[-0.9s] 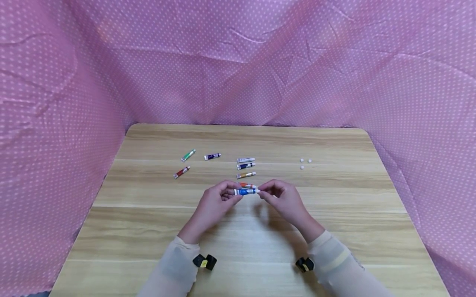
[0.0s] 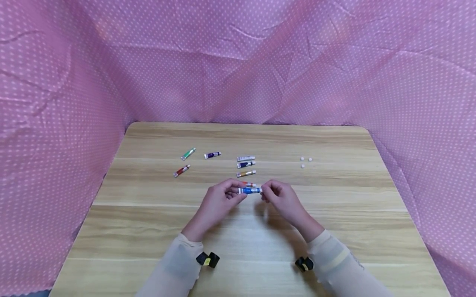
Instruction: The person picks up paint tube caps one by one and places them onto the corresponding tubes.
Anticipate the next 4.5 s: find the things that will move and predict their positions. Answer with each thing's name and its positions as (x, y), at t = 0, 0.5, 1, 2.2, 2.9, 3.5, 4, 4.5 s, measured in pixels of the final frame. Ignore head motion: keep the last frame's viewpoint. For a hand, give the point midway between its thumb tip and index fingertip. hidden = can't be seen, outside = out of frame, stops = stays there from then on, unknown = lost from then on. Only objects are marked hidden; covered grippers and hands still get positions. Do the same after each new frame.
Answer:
right hand: (258, 190) (260, 191) (259, 188) (258, 191) (258, 194) (259, 193) (280, 173) (298, 163)

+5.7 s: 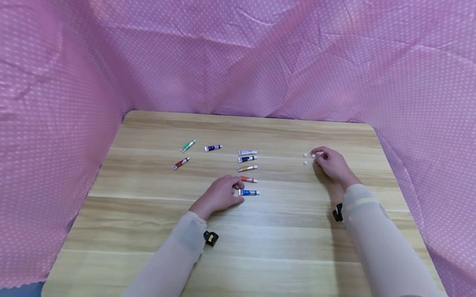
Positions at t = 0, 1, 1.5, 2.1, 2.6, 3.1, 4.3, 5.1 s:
red paint tube: (181, 163) (181, 163) (181, 163) (181, 162) (182, 162) (179, 163) (194, 171) (215, 177)
small white tube cap: (313, 155) (313, 154) (312, 155) (313, 156) (315, 156) (322, 156) (320, 155) (304, 164)
left hand: (242, 195) (185, 163) (173, 162) (176, 162) (176, 164) (174, 167) (189, 173) (209, 179)
right hand: (310, 155) (308, 155) (309, 156) (310, 155) (311, 156) (317, 154) (314, 154) (298, 164)

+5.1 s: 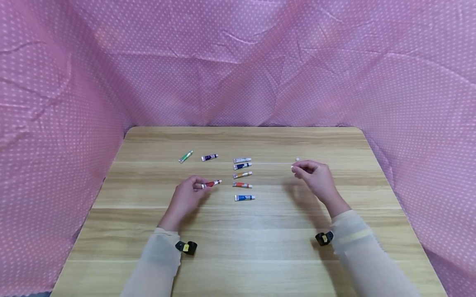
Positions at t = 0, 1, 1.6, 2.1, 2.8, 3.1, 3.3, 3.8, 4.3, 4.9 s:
red paint tube: (211, 184) (233, 190) (240, 194) (241, 196) (245, 199) (243, 197) (244, 197) (242, 195) (242, 194) (244, 199)
small white tube cap: (292, 167) (262, 186) (253, 192) (253, 194) (257, 198) (256, 195) (256, 195) (254, 193) (253, 193) (255, 198)
left hand: (206, 186) (228, 191) (235, 195) (237, 197) (240, 200) (239, 198) (239, 198) (238, 197) (237, 196) (240, 200)
right hand: (288, 168) (259, 187) (251, 193) (250, 194) (255, 196) (255, 193) (255, 194) (252, 194) (251, 192) (252, 198)

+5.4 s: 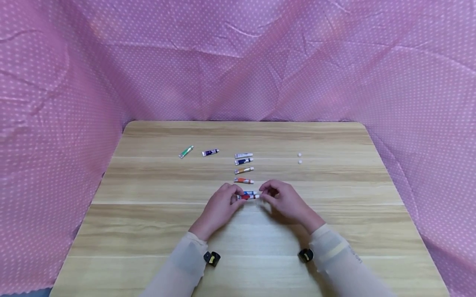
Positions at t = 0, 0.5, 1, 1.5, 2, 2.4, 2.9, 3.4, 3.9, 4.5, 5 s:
small white tube cap: (300, 162) (300, 162) (300, 162) (300, 162) (300, 162) (300, 162) (300, 162) (303, 161) (309, 159) (308, 158) (305, 158)
left hand: (242, 198) (240, 201) (238, 199) (236, 199) (221, 186) (209, 177) (201, 166) (202, 159) (204, 154) (205, 154) (206, 157)
right hand: (258, 194) (286, 166) (301, 161) (297, 161) (296, 162) (296, 161) (296, 161) (299, 160) stops

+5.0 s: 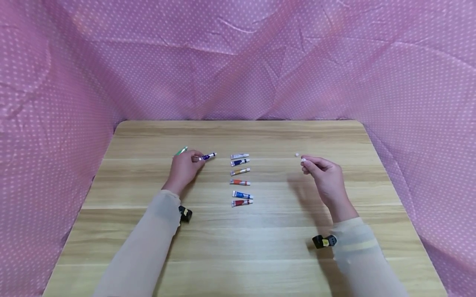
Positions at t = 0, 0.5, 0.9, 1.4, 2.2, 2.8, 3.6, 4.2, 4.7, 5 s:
purple paint tube: (207, 157) (214, 168) (221, 179) (230, 184) (246, 192) stops
small white tube cap: (303, 160) (293, 167) (283, 174) (273, 178) (260, 188) stops
left hand: (201, 159) (209, 171) (215, 180) (223, 187) (238, 193) stops
right hand: (298, 159) (288, 167) (279, 174) (268, 179) (257, 189) stops

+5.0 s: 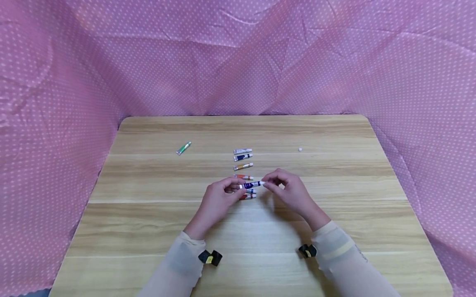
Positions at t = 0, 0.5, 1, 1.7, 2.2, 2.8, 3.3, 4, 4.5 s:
purple paint tube: (250, 186) (250, 189) (245, 201) (241, 207) stops
small white tube cap: (263, 183) (261, 185) (254, 201) (251, 207) stops
small white tube cap: (300, 149) (300, 149) (300, 149) (300, 149) (298, 149) (297, 149) (298, 149) (310, 157) (309, 169)
left hand: (243, 187) (244, 191) (239, 202) (235, 209) (234, 208) (223, 201) (192, 176) (178, 158) (176, 149)
right hand: (260, 183) (259, 185) (277, 158) (300, 144) (295, 149) (295, 150) (297, 149) (305, 156) (305, 168)

